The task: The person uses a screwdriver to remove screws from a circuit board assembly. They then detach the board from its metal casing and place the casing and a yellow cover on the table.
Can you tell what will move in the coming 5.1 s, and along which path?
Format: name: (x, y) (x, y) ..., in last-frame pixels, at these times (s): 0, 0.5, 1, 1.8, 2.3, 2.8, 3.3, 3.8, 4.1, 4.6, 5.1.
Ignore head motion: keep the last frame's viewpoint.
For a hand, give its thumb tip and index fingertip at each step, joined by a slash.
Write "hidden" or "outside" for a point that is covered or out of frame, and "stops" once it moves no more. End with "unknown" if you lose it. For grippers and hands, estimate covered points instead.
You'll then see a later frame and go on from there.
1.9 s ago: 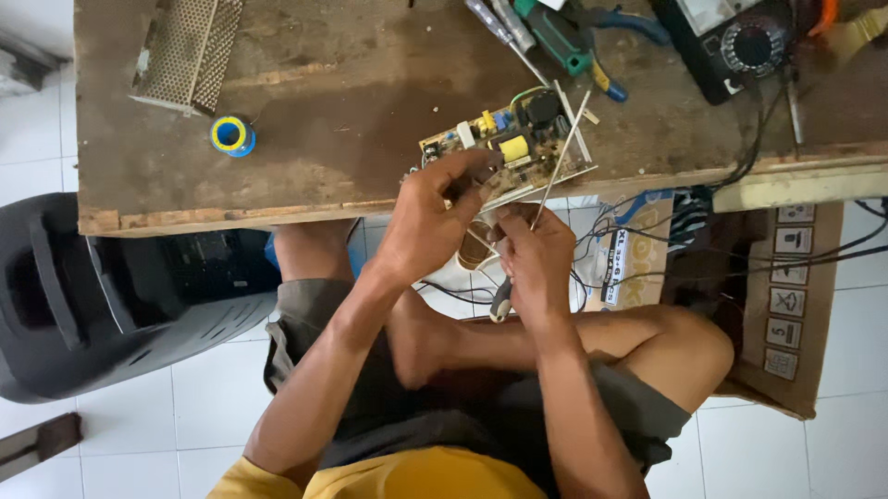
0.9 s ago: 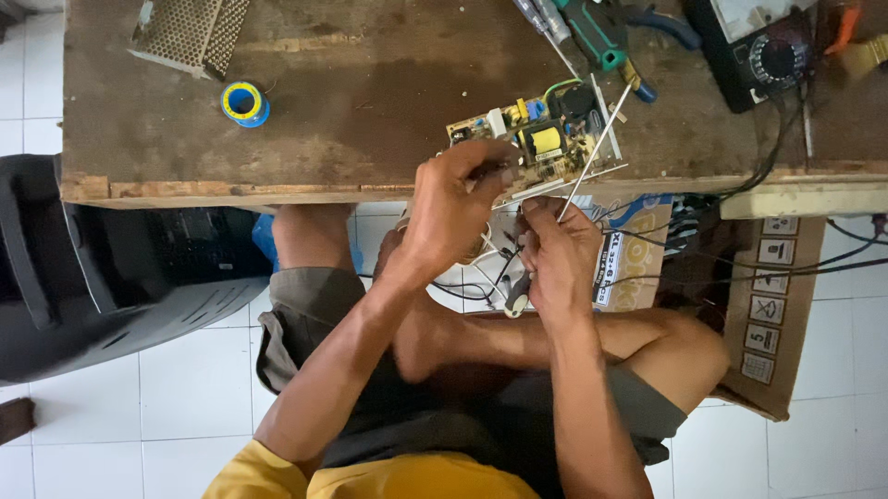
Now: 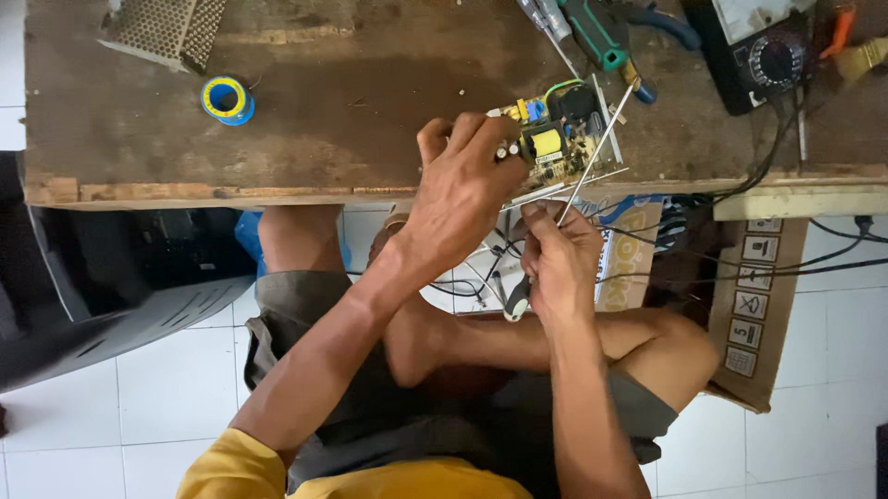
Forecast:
power supply circuit board: (540, 144) (538, 145) (540, 155) (539, 154) (541, 154) (534, 145) (532, 145) (535, 164) (534, 162) (533, 161) (532, 144)
long screwdriver with black and white handle: (570, 204) (575, 203) (584, 208) (586, 202) (588, 205) (584, 203) (584, 201) (581, 204) (581, 205) (579, 205) (586, 198)
metal casing tray: (569, 184) (570, 189) (570, 210) (571, 205) (572, 209) (566, 205) (566, 205) (562, 206) (561, 206) (561, 204) (578, 194)
left hand: (518, 170)/(511, 184) (511, 171)/(501, 190) (506, 179)/(507, 178) (517, 175)/(524, 181) (532, 238)/(516, 175) (505, 159)/(510, 167) (463, 176)/(500, 173) (416, 186)/(436, 196) (365, 141)/(387, 121) (400, 105)/(403, 105) (531, 189)/(551, 145)
right hand: (529, 207)/(528, 212) (533, 208)/(537, 219) (535, 225)/(543, 235) (538, 223)/(542, 225) (540, 228)/(544, 228) (536, 221)/(549, 233) (537, 221)/(546, 233) (533, 222)/(549, 235) (538, 222)/(545, 230) stops

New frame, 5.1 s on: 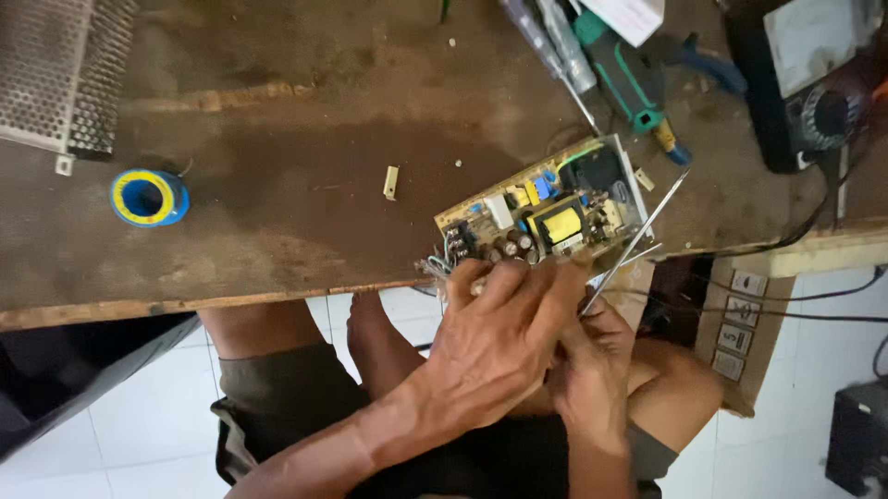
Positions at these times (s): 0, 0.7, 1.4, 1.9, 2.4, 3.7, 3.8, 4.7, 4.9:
power supply circuit board: (547, 226) (554, 222) (558, 228) (552, 234) (549, 235) (544, 262) (547, 262) (557, 231) (558, 231)
long screwdriver with black and white handle: (606, 279) (595, 280) (625, 319) (632, 150) (712, 202) (638, 293) (643, 299) (630, 321) (590, 318)
metal casing tray: (597, 273) (591, 274) (589, 284) (575, 293) (563, 291) (539, 305) (542, 309) (575, 290) (569, 285)
left hand: (553, 308)/(579, 259) (576, 398)/(570, 269) (531, 282)/(561, 277) (524, 298)/(548, 291) (517, 295)/(549, 288) (516, 313)/(524, 305) (514, 310)/(531, 300) (507, 299)/(541, 274) (508, 300)/(541, 273)
right hand: (554, 307)/(556, 307) (542, 291)/(544, 303) (584, 314)/(577, 315) (611, 208)/(629, 224) (660, 211)/(645, 230) (599, 297)/(589, 275) (607, 297)/(596, 272) (599, 296)/(601, 299) (544, 293)/(537, 295)

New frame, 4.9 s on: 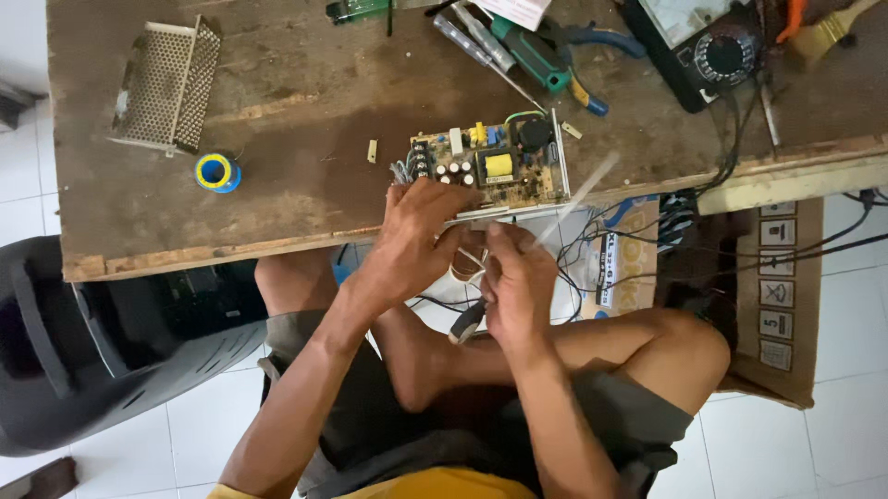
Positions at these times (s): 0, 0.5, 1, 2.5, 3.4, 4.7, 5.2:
power supply circuit board: (488, 166) (487, 166) (484, 165) (401, 153) (361, 228) (311, 217) (338, 190)
long screwdriver with black and white handle: (537, 243) (523, 234) (666, 109) (615, 227) (385, 81) (367, 117) (367, 117)
metal casing tray: (508, 211) (508, 210) (507, 210) (551, 162) (351, 43) stops
yellow plastic insulating sheet: hidden hidden hidden (537, 146) (311, 50) stops
small screw: hidden hidden (623, 124) hidden (606, 98) stops
left hand: (464, 231)/(480, 199) (458, 224)/(475, 201) (453, 208)/(462, 196) (388, 186)/(368, 160) (341, 248)/(347, 225) (293, 232)/(289, 237) (316, 207)/(316, 212)
right hand: (492, 223)/(493, 232) (478, 232)/(484, 241) (620, 131)/(620, 152) (598, 190)/(594, 204) (397, 40)/(404, 61) (412, 122)/(402, 96) (420, 115)/(411, 120)

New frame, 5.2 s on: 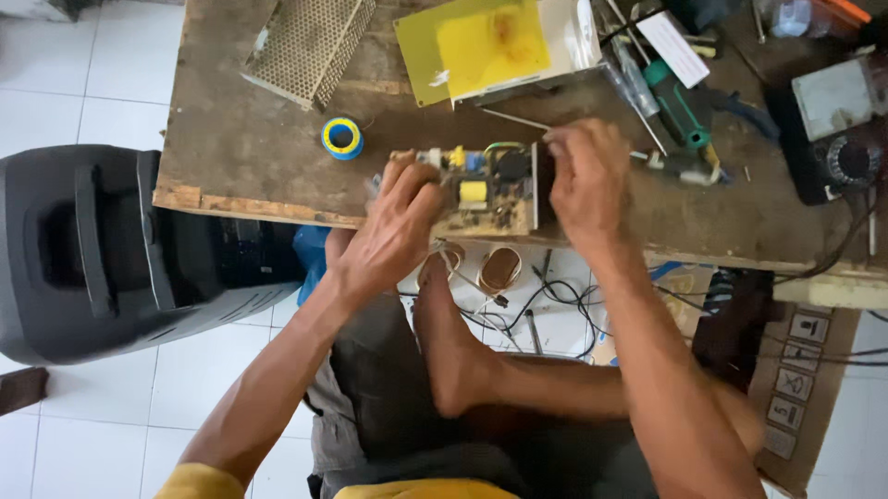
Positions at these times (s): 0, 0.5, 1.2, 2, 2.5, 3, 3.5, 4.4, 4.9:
power supply circuit board: (465, 191) (483, 178) (521, 199) (538, 211) (535, 211) (534, 217) stops
small metal clamp plate: hidden (602, 184) (601, 193) (601, 187) (597, 186) (597, 177) (596, 163) hidden hidden
left hand: (439, 203)/(436, 207) (506, 194)/(503, 149) (527, 254)/(490, 181) (581, 143)/(572, 148) (566, 146)/(585, 125) (584, 176)/(582, 171) (582, 154)/(591, 155) (555, 171)/(577, 142) (561, 165)/(573, 144)
right hand: (559, 139)/(548, 141) (603, 199)/(618, 184) (604, 198)/(611, 193) (608, 191)/(614, 192) (601, 193)/(614, 178) (601, 180)/(634, 166) (600, 168)/(618, 159) (588, 178)/(591, 177) (583, 171)/(614, 167)

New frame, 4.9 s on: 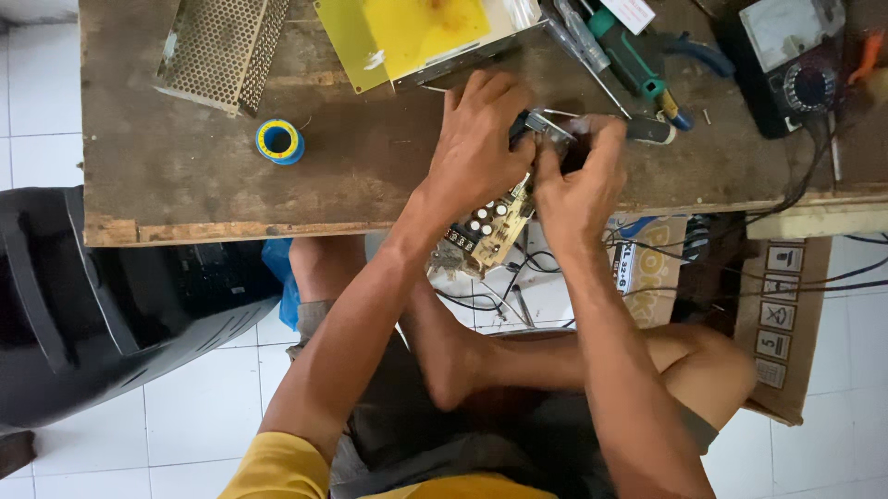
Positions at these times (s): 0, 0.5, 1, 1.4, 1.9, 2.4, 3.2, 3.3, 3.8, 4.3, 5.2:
power supply circuit board: (502, 197) (504, 192) (502, 190) (495, 187) (512, 186) (507, 178) (520, 218) (521, 222) (520, 216) (500, 178) (494, 181)
small metal clamp plate: hidden hidden hidden hidden (596, 126) hidden hidden hidden hidden hidden (593, 152)
left hand: (520, 136)/(530, 112) (523, 139)/(532, 112) (495, 105)/(519, 65) (515, 134)/(524, 98) (513, 133)/(522, 106) (550, 196)/(495, 114) (495, 263)/(515, 188) (502, 263)/(511, 199) (491, 262)/(518, 208) (503, 241)/(538, 174) (493, 228)/(545, 173)
right hand: (544, 140)/(574, 131) (547, 140)/(570, 124) (549, 133)/(550, 123) (553, 129)/(548, 130) (601, 137)/(613, 125) (567, 146)/(580, 154) (571, 261)/(596, 255) (570, 265)/(594, 259) (577, 269)/(596, 255) (640, 210)/(637, 184) (598, 152)/(604, 156)

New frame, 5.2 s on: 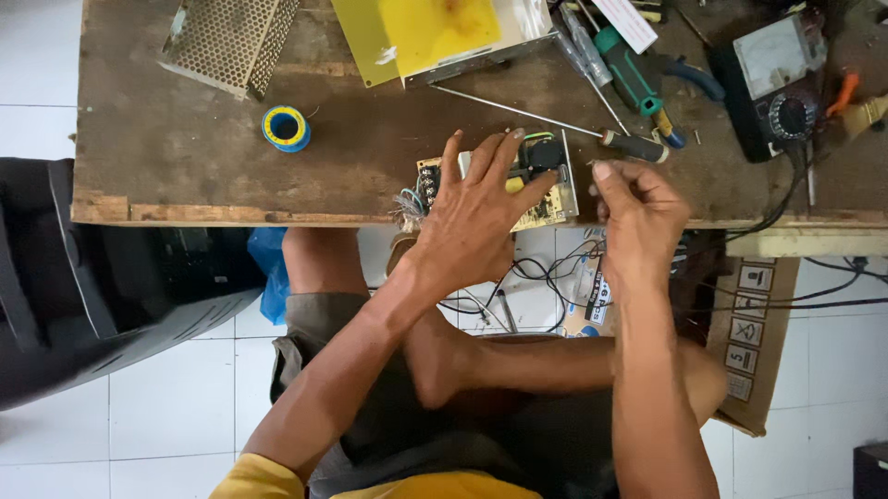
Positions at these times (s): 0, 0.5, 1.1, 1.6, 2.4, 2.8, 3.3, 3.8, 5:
small metal clamp plate: (594, 164) (587, 161) (570, 169) (564, 173) (566, 176) (566, 173) hidden hidden hidden
left hand: (495, 231)/(550, 180) (497, 231)/(553, 176) (501, 236)/(549, 179) (499, 234)/(549, 179) (540, 211)/(570, 155) (543, 174)/(560, 146) (550, 176)/(569, 154) (547, 176)/(566, 150) (552, 180)/(559, 140)
right hand: (599, 164)/(604, 169) (590, 174)/(601, 173) (575, 172)/(582, 180) (564, 172)/(577, 178) (560, 172)/(567, 174) (570, 170)/(575, 176) (567, 173)/(576, 157) (580, 168)/(575, 150) (591, 167)/(576, 163)

